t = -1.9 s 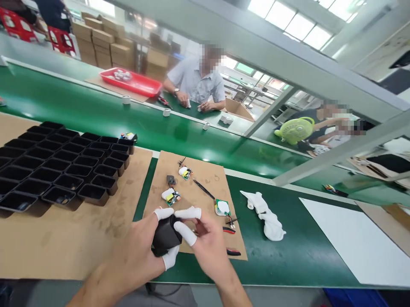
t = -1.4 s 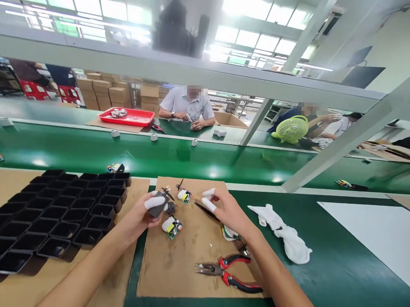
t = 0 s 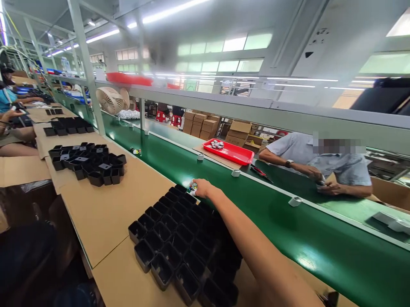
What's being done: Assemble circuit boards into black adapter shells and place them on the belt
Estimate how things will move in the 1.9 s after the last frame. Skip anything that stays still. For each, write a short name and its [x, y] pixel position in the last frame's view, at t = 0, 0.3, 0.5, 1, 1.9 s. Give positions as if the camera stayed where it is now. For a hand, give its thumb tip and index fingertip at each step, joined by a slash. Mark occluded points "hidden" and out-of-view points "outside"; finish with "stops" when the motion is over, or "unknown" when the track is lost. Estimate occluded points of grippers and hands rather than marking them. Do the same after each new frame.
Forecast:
circuit board with yellow transformer: [193, 187] [217, 182] [316, 303] outside outside
right hand: [187, 190]/[189, 184] [212, 189]/[211, 181] [310, 306]/[287, 276] unknown

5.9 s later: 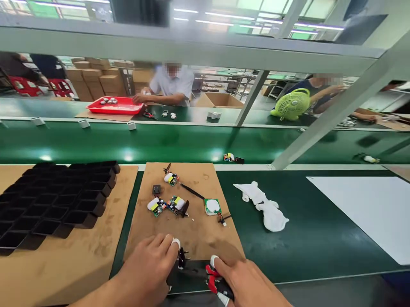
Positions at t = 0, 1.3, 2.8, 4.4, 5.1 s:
black adapter shell: [173, 260] [170, 246] [172, 230] [168, 222] [166, 219]
red-handled pliers: hidden [240, 244] [242, 210] stops
green circuit board with white pad: hidden [198, 226] [191, 216] stops
green circuit board with white pad: [212, 206] [212, 206] [177, 203] [184, 225] [183, 224]
left hand: [148, 262]/[161, 253] [179, 246]/[174, 241] [168, 209]/[176, 209] [174, 233]/[175, 203] [175, 229]/[176, 199]

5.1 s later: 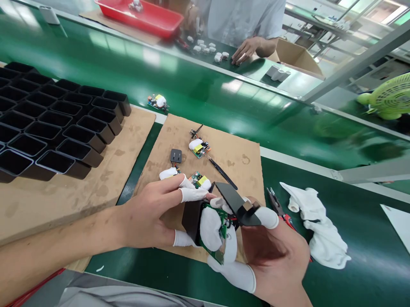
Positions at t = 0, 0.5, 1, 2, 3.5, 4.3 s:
black adapter shell: [193, 222] [192, 221] [194, 221] [202, 210] [200, 199] [192, 193]
green circuit board with white pad: [214, 230] [210, 228] [205, 226] [207, 210] hidden hidden
black tweezers: [223, 173] [223, 173] [223, 173] [223, 173] [225, 174] [254, 203]
left hand: [202, 239]/[218, 197] [202, 242]/[214, 197] [199, 230]/[211, 202] [208, 226]/[209, 189] [215, 216]/[195, 180] [203, 202]/[182, 181]
right hand: [205, 257]/[229, 219] [203, 254]/[224, 220] [191, 253]/[205, 202] [196, 237]/[213, 208] [232, 177]/[228, 175] [240, 198]/[228, 191]

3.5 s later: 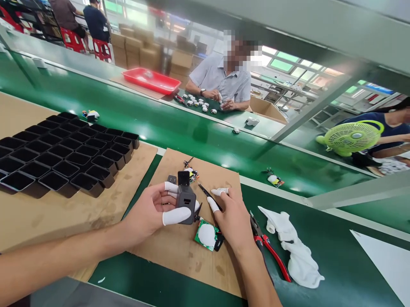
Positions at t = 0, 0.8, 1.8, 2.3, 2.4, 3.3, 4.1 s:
black tweezers: [209, 196] [223, 213] [212, 231] [206, 231] [205, 232] [221, 199] [220, 197]
left hand: [194, 213]/[184, 195] [189, 212]/[175, 198] [190, 221]/[175, 204] [187, 216]/[176, 201] [189, 214]/[176, 201] [192, 221]/[178, 197] [190, 226]/[186, 199]
right hand: [214, 198]/[211, 197] [214, 208]/[207, 204] [206, 216]/[201, 228] [204, 215]/[203, 235] [203, 216]/[206, 239] [214, 201]/[213, 191] [192, 225]/[197, 200]

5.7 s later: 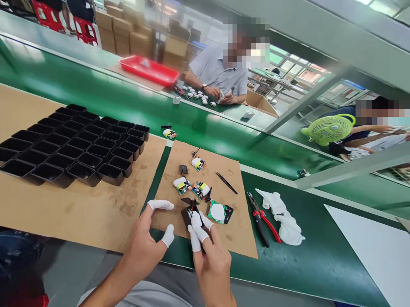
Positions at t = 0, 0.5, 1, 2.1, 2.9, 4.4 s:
black adapter shell: [190, 219] [193, 218] [200, 220] [197, 229] [192, 251] [181, 229]
green circuit board with white pad: hidden hidden hidden [194, 229] [186, 250] hidden
left hand: [167, 224]/[169, 207] [169, 224]/[172, 211] [177, 228]/[183, 208] [181, 242]/[183, 213] [181, 273]/[185, 231] [180, 240]/[185, 229]
right hand: [198, 234]/[191, 217] [195, 230]/[194, 214] [202, 230]/[201, 215] [187, 237]/[203, 216] [188, 236]/[197, 213] [198, 248]/[188, 232]

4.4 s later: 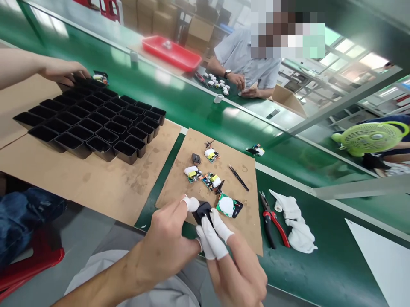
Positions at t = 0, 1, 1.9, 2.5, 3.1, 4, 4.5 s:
black adapter shell: [202, 214] [227, 219] [263, 135] [241, 125] stops
black adapter shell: [125, 152] [125, 152] [125, 152] [127, 151] [182, 208] [182, 205] [188, 222]
circuit board with yellow transformer: [211, 154] [211, 154] [211, 154] [213, 152] [230, 187] [213, 217] [214, 223]
left hand: [186, 228]/[193, 217] [177, 218]/[172, 201] [179, 229]/[186, 213] [137, 162]/[131, 155] [177, 218]/[183, 205] [170, 220]/[176, 187] [167, 219]/[191, 212]
right hand: [204, 238]/[197, 221] [232, 225]/[232, 217] [260, 128]/[267, 126] [211, 158]/[217, 159] [237, 193]/[228, 174] [217, 238]/[225, 209] [216, 246]/[222, 210]

